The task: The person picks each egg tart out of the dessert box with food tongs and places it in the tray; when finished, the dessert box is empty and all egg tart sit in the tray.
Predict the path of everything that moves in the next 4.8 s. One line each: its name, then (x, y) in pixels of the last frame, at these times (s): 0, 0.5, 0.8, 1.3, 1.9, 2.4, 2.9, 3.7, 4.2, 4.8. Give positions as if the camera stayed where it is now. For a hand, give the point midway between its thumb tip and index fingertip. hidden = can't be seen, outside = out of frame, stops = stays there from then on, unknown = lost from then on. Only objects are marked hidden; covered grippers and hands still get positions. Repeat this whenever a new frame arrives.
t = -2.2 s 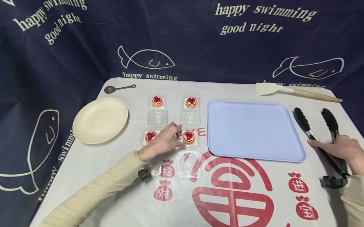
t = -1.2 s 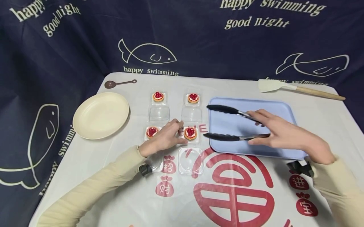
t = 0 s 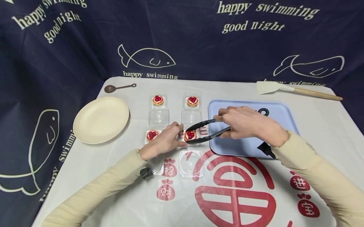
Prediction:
black and steel food tongs: (220, 127) (222, 127) (234, 120) (260, 113) (257, 114) (258, 114) (252, 116) (215, 122) (184, 124) (175, 123)
egg tart with red berries: (191, 136) (191, 135) (198, 123) (227, 111) stops
left hand: (189, 141) (189, 141) (190, 139) (190, 140) (190, 140) (189, 138) (166, 125) (148, 134) stops
right hand: (223, 130) (224, 130) (237, 121) (262, 114) (260, 115) (262, 115) (257, 117) (219, 124) (187, 126) (180, 128)

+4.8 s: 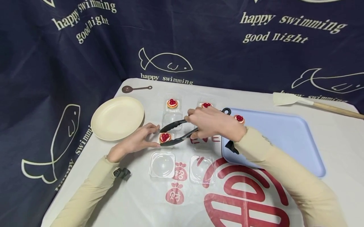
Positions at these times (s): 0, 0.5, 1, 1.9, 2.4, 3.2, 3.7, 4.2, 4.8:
black and steel food tongs: (191, 127) (189, 127) (211, 124) (303, 130) (307, 134) (305, 134) (297, 135) (292, 135) (261, 115)
egg tart with red berries: (165, 137) (165, 137) (180, 129) (268, 120) (272, 123) stops
left hand: (162, 136) (163, 136) (163, 137) (164, 138) (165, 138) (165, 132) (199, 106) (206, 104) (205, 105)
right hand: (195, 132) (193, 133) (213, 127) (308, 132) (310, 135) (311, 138) (303, 138) (299, 138) (265, 116)

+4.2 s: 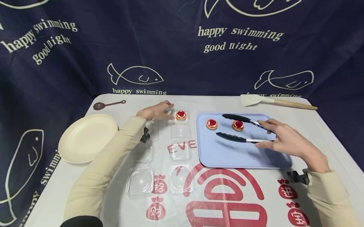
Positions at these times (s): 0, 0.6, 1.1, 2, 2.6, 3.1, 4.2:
black and steel food tongs: (255, 132) (227, 117) (208, 108) (202, 108) (223, 113) (246, 137) (245, 142)
egg tart with red berries: (181, 115) (181, 115) (181, 115) (181, 113) (195, 114) (215, 138) (213, 143)
right hand: (261, 134) (230, 117) (210, 109) (203, 110) (226, 114) (248, 139) (248, 145)

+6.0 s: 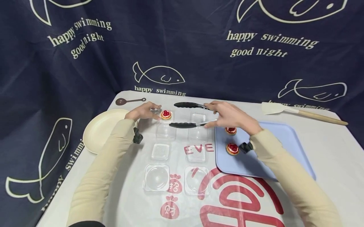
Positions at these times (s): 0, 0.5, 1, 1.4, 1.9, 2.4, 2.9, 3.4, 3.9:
black and steel food tongs: (205, 116) (191, 108) (185, 106) (183, 107) (184, 108) (195, 108) (235, 119) (290, 148) (295, 157)
egg tart with red berries: (166, 115) (166, 115) (166, 115) (166, 115) (165, 114) (171, 110) (205, 117) (253, 139) (258, 147)
right hand: (208, 116) (193, 110) (189, 108) (186, 109) (187, 110) (197, 110) (238, 121) (293, 150) (298, 160)

